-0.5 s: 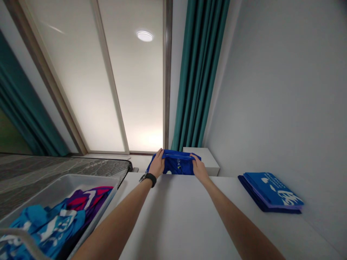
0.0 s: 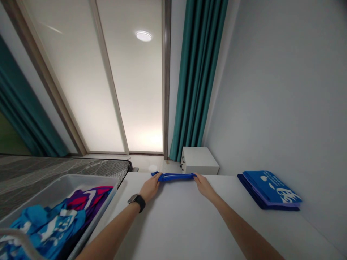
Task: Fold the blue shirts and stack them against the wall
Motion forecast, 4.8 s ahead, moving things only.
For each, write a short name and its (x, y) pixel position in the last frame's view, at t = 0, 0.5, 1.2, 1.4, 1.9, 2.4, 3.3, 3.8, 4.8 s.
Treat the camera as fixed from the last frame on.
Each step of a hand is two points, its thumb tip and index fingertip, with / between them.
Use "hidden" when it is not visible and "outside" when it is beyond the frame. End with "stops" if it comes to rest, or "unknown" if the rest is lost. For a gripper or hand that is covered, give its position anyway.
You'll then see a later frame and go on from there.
royal blue Yantai Marathon T-shirt: (177, 177) (175, 194) (176, 213) (176, 210) (178, 208) (179, 208) (179, 206) (189, 204) (184, 212)
left hand: (159, 181)/(162, 173) (148, 230)/(157, 213) (161, 229)/(171, 215) (173, 214)/(176, 201) (166, 207)/(166, 195) (166, 207)/(166, 194) (166, 207)/(165, 193) (159, 197)/(155, 187) (162, 191)/(159, 181)
right hand: (194, 177)/(189, 175) (207, 230)/(194, 219) (214, 236)/(200, 228) (185, 223)/(176, 210) (212, 214)/(215, 202) (225, 216)/(219, 200) (201, 201)/(200, 190) (215, 204)/(216, 193) (209, 210)/(211, 197)

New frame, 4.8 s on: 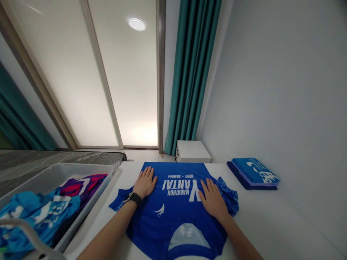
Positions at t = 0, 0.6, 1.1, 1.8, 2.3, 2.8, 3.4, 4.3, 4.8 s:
royal blue Yantai Marathon T-shirt: (177, 195) (174, 202) (173, 202) (172, 203) (171, 203) (170, 202) (172, 197) (168, 204) (170, 202)
left hand: (156, 177)/(153, 169) (152, 184)/(150, 174) (151, 170)/(149, 163) (149, 169)/(146, 162) (147, 170)/(144, 163) (147, 170)/(145, 163) (147, 170)/(145, 163) (142, 174)/(140, 167) (181, 174)/(180, 166)
right hand: (200, 192)/(202, 181) (197, 175)/(196, 169) (191, 174)/(192, 167) (198, 172)/(199, 165) (202, 172)/(202, 167) (195, 169)/(192, 164) (206, 176)/(199, 172) (204, 184)/(200, 178) (204, 183)/(201, 176)

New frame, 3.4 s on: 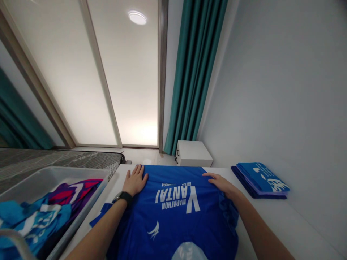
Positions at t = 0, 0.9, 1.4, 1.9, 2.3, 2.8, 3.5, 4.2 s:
royal blue Yantai Marathon T-shirt: (173, 205) (169, 213) (171, 210) stops
left hand: (147, 174)/(144, 166) (141, 179)/(139, 170) (183, 181)/(181, 171) (189, 185)/(187, 175) stops
right hand: (210, 183)/(202, 177) (207, 191)/(203, 184) (208, 191)/(204, 182) unknown

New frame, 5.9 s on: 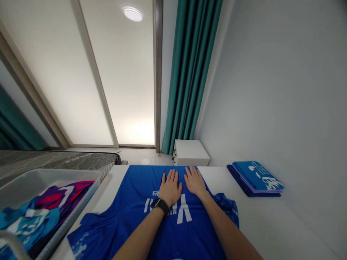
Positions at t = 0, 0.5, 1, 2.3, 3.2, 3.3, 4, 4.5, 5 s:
left hand: (181, 183)/(178, 172) (152, 171)/(149, 164) (146, 173)/(142, 165) (148, 179)/(147, 170) (159, 198)/(160, 185) (159, 198)/(160, 185) (159, 197)/(160, 184) (158, 195)/(158, 182) (156, 190)/(155, 179)
right hand: (185, 175)/(187, 168) (185, 175)/(187, 167) (193, 174)/(195, 167) (188, 189)/(191, 179) (184, 194)/(188, 182) (184, 193)/(188, 182) (183, 211)/(186, 194) (185, 211)/(188, 195) (188, 211)/(189, 196)

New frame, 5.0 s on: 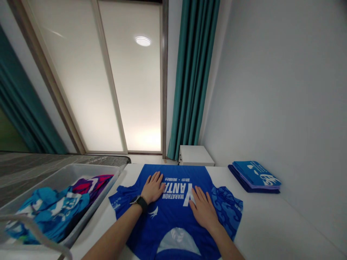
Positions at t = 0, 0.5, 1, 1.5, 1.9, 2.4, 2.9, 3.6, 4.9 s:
left hand: (164, 183)/(163, 175) (153, 170)/(150, 165) (185, 190)/(185, 181) (185, 191)/(185, 183) (188, 192)/(187, 183) (231, 244)/(227, 215) (230, 243)/(226, 215) (213, 209)/(216, 200) (201, 198)/(207, 195)
right hand: (191, 201)/(193, 189) (191, 200)/(192, 189) (196, 197)/(196, 186) (208, 197)/(208, 185) (222, 206)/(225, 193) (222, 206)/(224, 193) (234, 202)/(236, 193) (242, 200)/(239, 195) (228, 225)/(225, 213)

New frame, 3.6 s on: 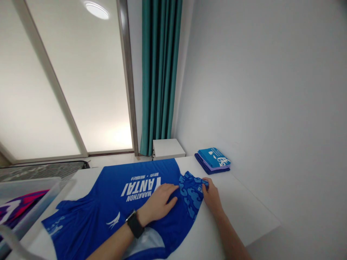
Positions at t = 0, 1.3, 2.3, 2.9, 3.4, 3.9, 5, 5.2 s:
left hand: (177, 200)/(181, 191) (167, 192)/(173, 188) (161, 189)/(165, 187) (152, 200)/(156, 201) (150, 199)/(153, 199) (155, 197)/(153, 197) (152, 201)/(154, 201) (154, 201)/(154, 201)
right hand: (204, 184)/(202, 180) (191, 210)/(189, 200) (194, 216)/(189, 217) (196, 220)/(188, 213) (191, 219)/(188, 219) (192, 214)/(192, 219) (196, 215)/(192, 215) (196, 214)/(192, 216)

